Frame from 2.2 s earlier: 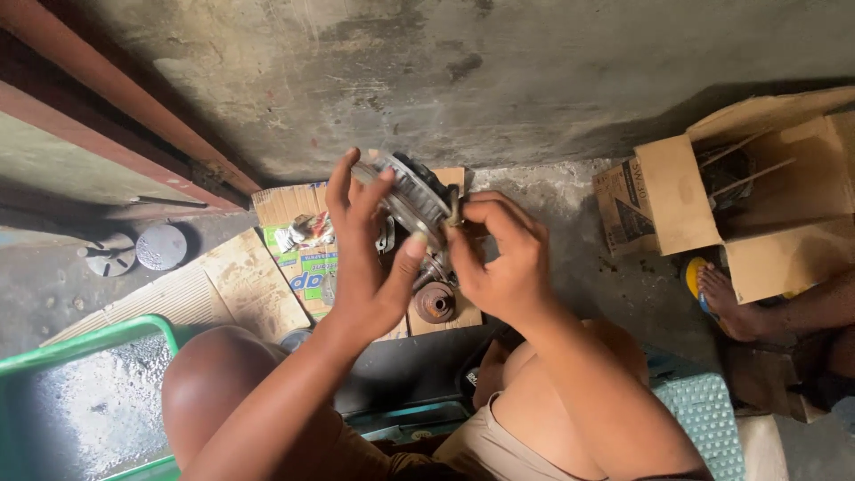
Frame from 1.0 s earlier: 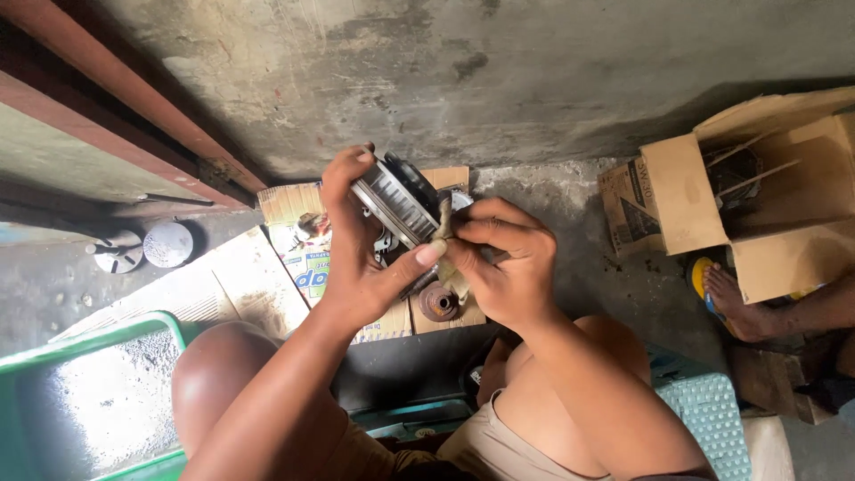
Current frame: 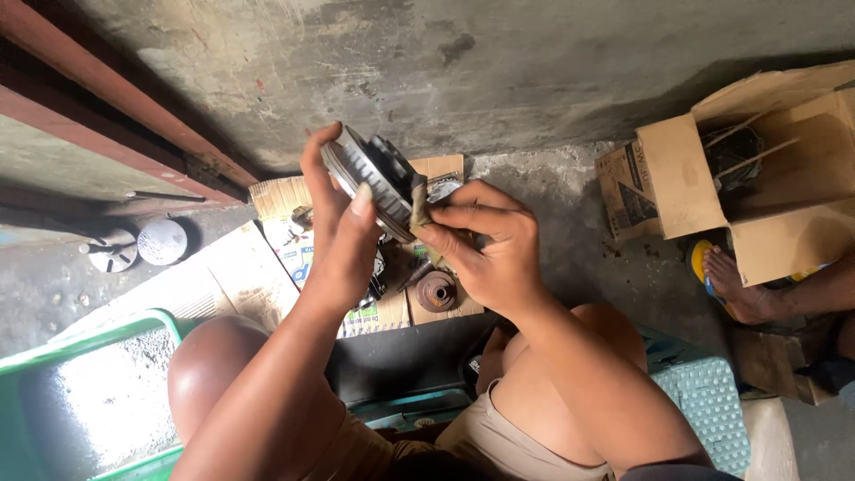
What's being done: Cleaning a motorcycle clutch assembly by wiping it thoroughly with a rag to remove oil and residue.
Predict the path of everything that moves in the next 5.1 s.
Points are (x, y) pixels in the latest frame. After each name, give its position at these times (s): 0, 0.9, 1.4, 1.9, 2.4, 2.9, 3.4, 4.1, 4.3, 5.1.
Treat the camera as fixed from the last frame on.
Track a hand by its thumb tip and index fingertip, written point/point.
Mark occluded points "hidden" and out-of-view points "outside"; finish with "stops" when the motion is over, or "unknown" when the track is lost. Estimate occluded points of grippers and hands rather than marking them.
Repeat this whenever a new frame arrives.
round metal clutch assembly: (373, 180) (382, 189) (384, 197) (371, 205) (366, 205) (378, 202) (383, 207) (372, 206) (374, 207) (390, 207)
small dirty tan rag: (421, 211) (432, 247) (419, 232) (399, 234) (381, 259) (397, 237) (394, 247) (376, 263) (379, 262) (391, 242)
left hand: (361, 197)/(336, 133) (405, 227)/(353, 132) (371, 195)/(351, 115) (353, 189)/(333, 123) (328, 189)/(344, 131) (371, 208)/(358, 125) (372, 202)/(364, 127) (352, 190)/(364, 134) (347, 188)/(355, 125) (376, 190)/(382, 128)
right hand: (416, 224)/(422, 218) (424, 230)/(428, 231) (425, 241)/(421, 230) (410, 245)/(403, 241) (390, 270)/(382, 262) (413, 250)/(397, 231) (401, 246)/(394, 245) (386, 261)/(378, 264) (394, 264)/(381, 260) (419, 232)/(392, 234)

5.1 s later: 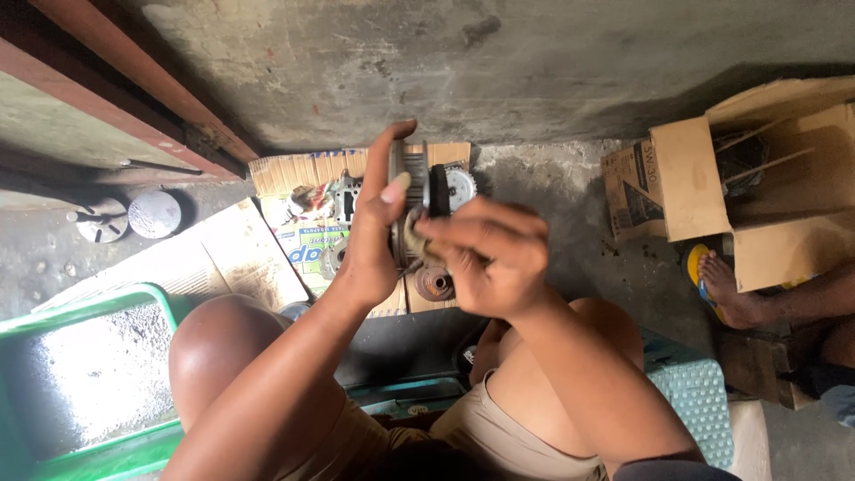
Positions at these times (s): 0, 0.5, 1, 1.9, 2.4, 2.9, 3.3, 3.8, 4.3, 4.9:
round metal clutch assembly: (412, 198) (408, 203) (409, 207) (421, 225) (398, 198) (394, 198) (382, 200) (398, 198) (396, 189) (368, 176)
small dirty tan rag: (414, 234) (404, 238) (415, 237) (479, 211) (463, 235) (408, 243) (442, 229) (410, 231) (413, 217) (390, 227)
left hand: (402, 179)/(407, 114) (384, 188)/(406, 135) (389, 188)/(411, 142) (349, 167)/(457, 182) (340, 166)/(412, 152) (331, 161)/(394, 148) (322, 154)/(384, 139) (339, 167)/(400, 154) (344, 173)/(409, 156) (293, 154)/(378, 133)
right hand: (443, 226)/(416, 226) (424, 231)/(403, 234) (430, 227)/(413, 234) (479, 159)/(471, 191) (462, 204)/(448, 218) (404, 254)/(408, 242) (441, 242)/(437, 229) (407, 243)/(411, 234) (418, 235)/(417, 220) (411, 230)/(401, 218)

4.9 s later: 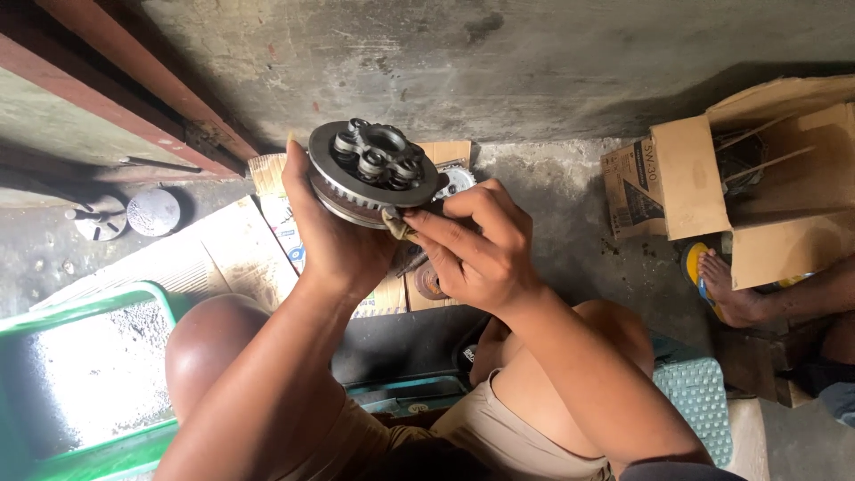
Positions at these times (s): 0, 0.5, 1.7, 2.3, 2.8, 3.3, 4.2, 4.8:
round metal clutch assembly: (371, 171) (399, 183) (381, 169) (391, 168) (418, 159) (394, 167) (405, 171) (419, 172)
small dirty tan rag: (395, 223) (392, 222) (406, 196) (406, 208) (465, 188) (443, 195) (439, 196) (457, 196)
left hand: (296, 149)/(382, 128) (357, 174)/(383, 146) (342, 146)/(340, 120) (362, 151)/(346, 122) (334, 140)/(371, 123) (343, 140)/(393, 132) (407, 161)/(390, 135) (370, 138)/(457, 167)
right hand: (417, 226)/(406, 214) (412, 242)/(395, 210) (425, 227)/(407, 207) (403, 240)/(400, 198) (437, 201)/(459, 171) (424, 206)/(431, 182) (422, 215)/(423, 171) (429, 207)/(446, 183)

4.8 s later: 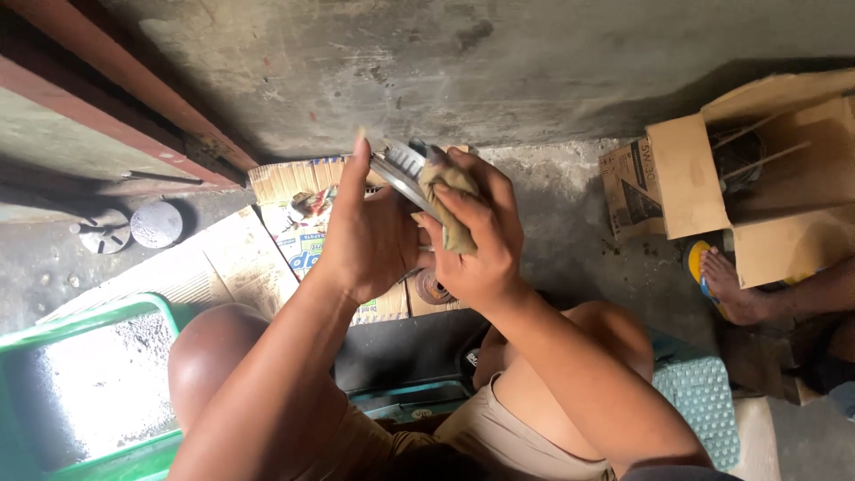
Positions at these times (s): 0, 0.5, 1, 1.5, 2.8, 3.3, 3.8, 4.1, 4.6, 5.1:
round metal clutch assembly: (412, 178) (404, 177) (411, 178) (406, 185) (381, 179) (400, 186) (406, 189) (399, 182) (416, 176) (397, 176)
small dirty tan rag: (449, 200) (456, 202) (446, 187) (453, 204) (440, 212) (423, 194) (437, 215) (433, 198) (451, 202) (440, 199)
left hand: (361, 146)/(450, 172) (376, 160)/(371, 144) (441, 190)/(386, 124) (344, 142)/(438, 160) (337, 147)/(398, 155) (373, 168)/(357, 162) (352, 167)/(435, 164) (370, 160)/(399, 156) (357, 153)/(395, 134) (352, 163)/(404, 161)
right hand: (422, 213)/(437, 188) (430, 212)/(434, 177) (441, 205)/(432, 174) (435, 208)/(443, 197) (417, 238)/(417, 199) (430, 219)/(403, 180) (423, 220)/(418, 206) (414, 204)/(411, 184) (431, 203)/(435, 182) (412, 205)/(421, 180)

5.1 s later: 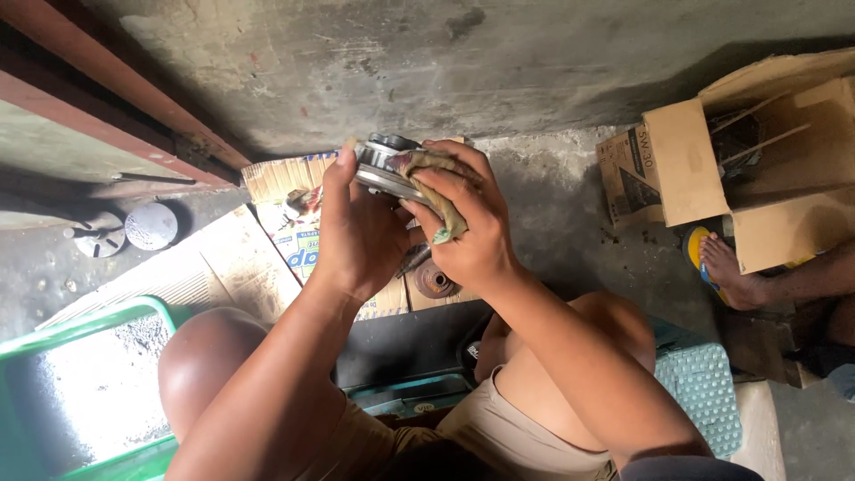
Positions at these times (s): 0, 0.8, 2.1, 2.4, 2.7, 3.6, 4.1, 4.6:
round metal clutch assembly: (391, 168) (413, 168) (368, 194) (355, 182) (351, 174) (329, 181) (332, 177) (302, 189)
small dirty tan rag: (436, 191) (428, 163) (410, 202) (393, 186) (389, 183) (362, 189) (367, 189) (319, 180)
left hand: (345, 156)/(399, 153) (465, 202)/(389, 130) (360, 179)/(362, 151) (391, 190)/(339, 146) (306, 151)/(317, 134) (342, 194)/(309, 139) (310, 145)/(296, 152) (362, 209)/(278, 132)
right hand: (407, 198)/(416, 173) (427, 194)/(420, 155) (393, 216)/(387, 189) (384, 203)/(366, 165) (365, 189)/(366, 164) (344, 199)/(342, 168) (337, 193)/(348, 174) (334, 214)/(308, 169)

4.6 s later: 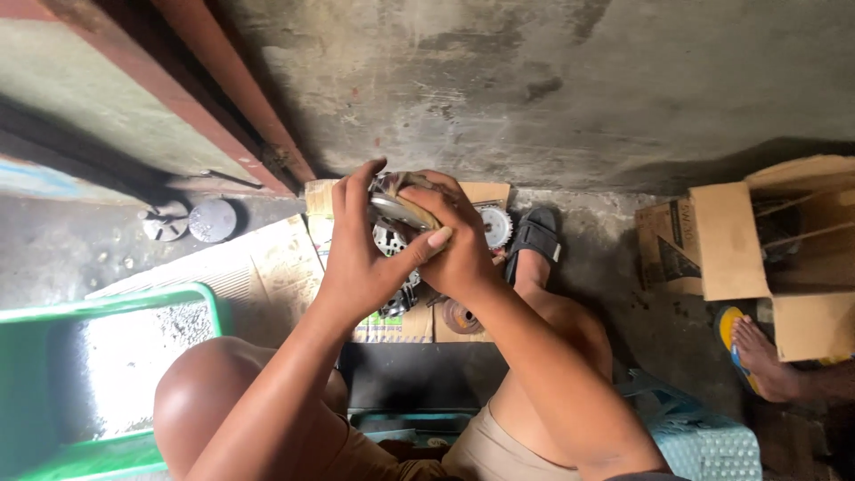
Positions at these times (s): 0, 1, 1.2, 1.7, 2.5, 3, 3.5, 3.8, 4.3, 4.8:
round metal clutch assembly: (397, 206) (425, 189) (426, 188) (422, 183) (392, 197) (391, 199) (412, 201) (413, 200) (410, 200) (419, 204)
small dirty tan rag: (415, 200) (470, 219) (469, 218) (456, 208) (439, 227) (437, 231) (444, 214) (449, 221) (452, 220) (438, 211)
left hand: (445, 232)/(383, 155) (457, 200)/(404, 165) (467, 207)/(407, 162) (440, 208)/(398, 143) (372, 170)/(378, 172) (420, 188)/(378, 175) (432, 199)/(411, 162) (377, 173)/(418, 186) (399, 182)/(392, 186) (452, 210)/(405, 167)
right hand: (428, 231)/(403, 190) (441, 218)/(452, 194) (441, 218)/(454, 194) (434, 212)/(447, 184) (400, 226)/(423, 210) (408, 232)/(408, 196) (428, 216)/(429, 183) (422, 218)/(429, 202) (411, 219)/(429, 197) (422, 221)/(419, 193)

